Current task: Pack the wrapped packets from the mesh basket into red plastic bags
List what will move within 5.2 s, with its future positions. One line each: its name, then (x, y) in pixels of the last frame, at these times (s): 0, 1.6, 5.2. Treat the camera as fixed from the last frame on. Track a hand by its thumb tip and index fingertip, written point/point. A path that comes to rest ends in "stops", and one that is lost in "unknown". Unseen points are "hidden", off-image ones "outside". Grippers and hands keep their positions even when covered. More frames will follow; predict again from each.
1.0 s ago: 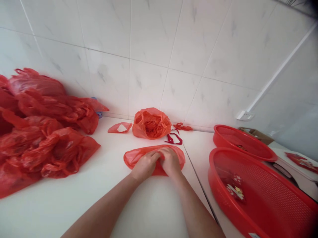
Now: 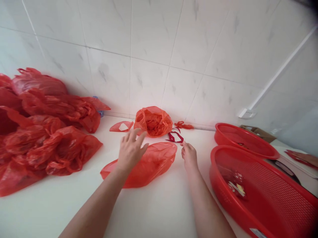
small red plastic bag: (147, 165) (156, 158) (183, 125)
left hand: (147, 145)/(147, 137) (154, 155)/(156, 150) unknown
right hand: (183, 142)/(180, 146) (159, 156)/(158, 149) unknown

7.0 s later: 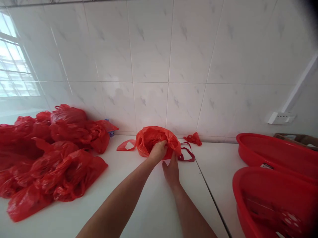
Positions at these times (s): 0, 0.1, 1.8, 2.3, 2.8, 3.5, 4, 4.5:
small red plastic bag: (194, 139) (194, 139) hidden (212, 151) (198, 168) (173, 196) (173, 196) (177, 190)
torn red plastic loop: (127, 145) (127, 145) hidden (126, 155) (151, 185) (131, 203) outside outside
crumpled red plastic scrap: hidden hidden (201, 137) (191, 175) (191, 194) (192, 232) outside outside
left hand: (166, 146)/(168, 147) (161, 144)/(164, 144) (132, 148)/(132, 149) (126, 157)/(127, 161) (145, 197)/(148, 193) (120, 196)/(125, 188) outside (188, 215)/(191, 204)
right hand: (164, 161)/(173, 150) (165, 162)/(173, 150) (206, 136)/(205, 138) (197, 157)/(192, 159) unknown

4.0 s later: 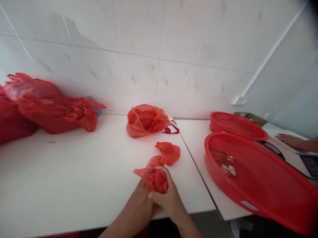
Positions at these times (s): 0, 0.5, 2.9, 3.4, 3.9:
small red plastic bag: (168, 153) (169, 150) (153, 166) (163, 170) (161, 162)
torn red plastic loop: (152, 177) (193, 194) (187, 202) hidden hidden
crumpled red plastic scrap: (159, 181) (196, 181) (181, 181) hidden hidden
left hand: (160, 197)/(170, 185) (176, 163)/(178, 157) (128, 167)/(124, 159) (152, 178)/(151, 184) (157, 167)/(159, 170)
right hand: (150, 196)/(157, 170) (198, 176)/(197, 173) (180, 168)/(180, 162) (163, 153)/(160, 160) unknown

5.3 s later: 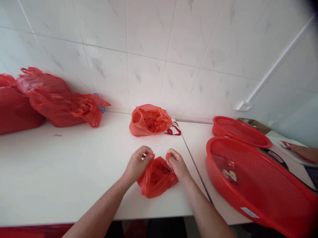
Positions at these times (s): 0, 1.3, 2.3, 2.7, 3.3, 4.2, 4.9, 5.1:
small red plastic bag: (157, 178) (165, 179) (164, 175) (165, 175) (162, 175) (162, 178) (157, 187) (160, 184)
left hand: (151, 156)/(153, 157) (159, 166)/(163, 165) (159, 163)/(161, 168) (158, 165)/(160, 169) (152, 171)/(152, 175) (156, 166)/(162, 166) (157, 162)/(155, 159) (159, 175)/(158, 171)
right hand: (166, 156)/(169, 161) (162, 161)/(161, 163) (168, 161)/(160, 156) (168, 156)/(168, 151) (170, 152)/(169, 150) (162, 163)/(160, 158) (155, 173)/(155, 170) (158, 167)/(161, 168)

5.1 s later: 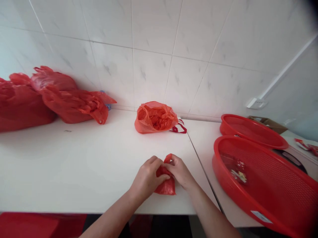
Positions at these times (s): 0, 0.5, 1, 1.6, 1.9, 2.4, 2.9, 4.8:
small red plastic bag: (166, 181) (163, 180) (165, 180) (167, 177) (169, 171) (168, 155) (194, 116) (184, 116)
left hand: (164, 172)/(163, 168) (159, 167)/(160, 171) (161, 167)/(161, 173) (163, 169)/(164, 175) (167, 178)/(169, 183) (159, 150)/(159, 149) (156, 153)/(156, 155) unknown
right hand: (164, 165)/(166, 165) (167, 166)/(168, 169) (168, 170)/(165, 167) (169, 165)/(169, 166) (172, 160)/(172, 157) (172, 159)/(173, 152) (184, 119)/(194, 116) (183, 115)/(185, 117)

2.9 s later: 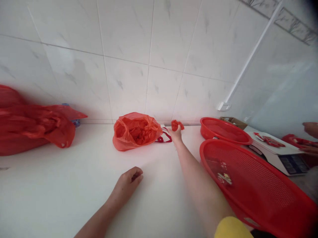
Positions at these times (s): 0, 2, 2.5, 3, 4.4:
small red plastic bag: (177, 125) (167, 123) stops
dark red ribbon: (164, 137) (164, 137) (164, 137) (164, 137) (163, 128)
right hand: (168, 129)/(177, 124) (166, 123)/(169, 125) (165, 124)/(171, 122) (170, 133)/(172, 132) (164, 126)/(169, 120)

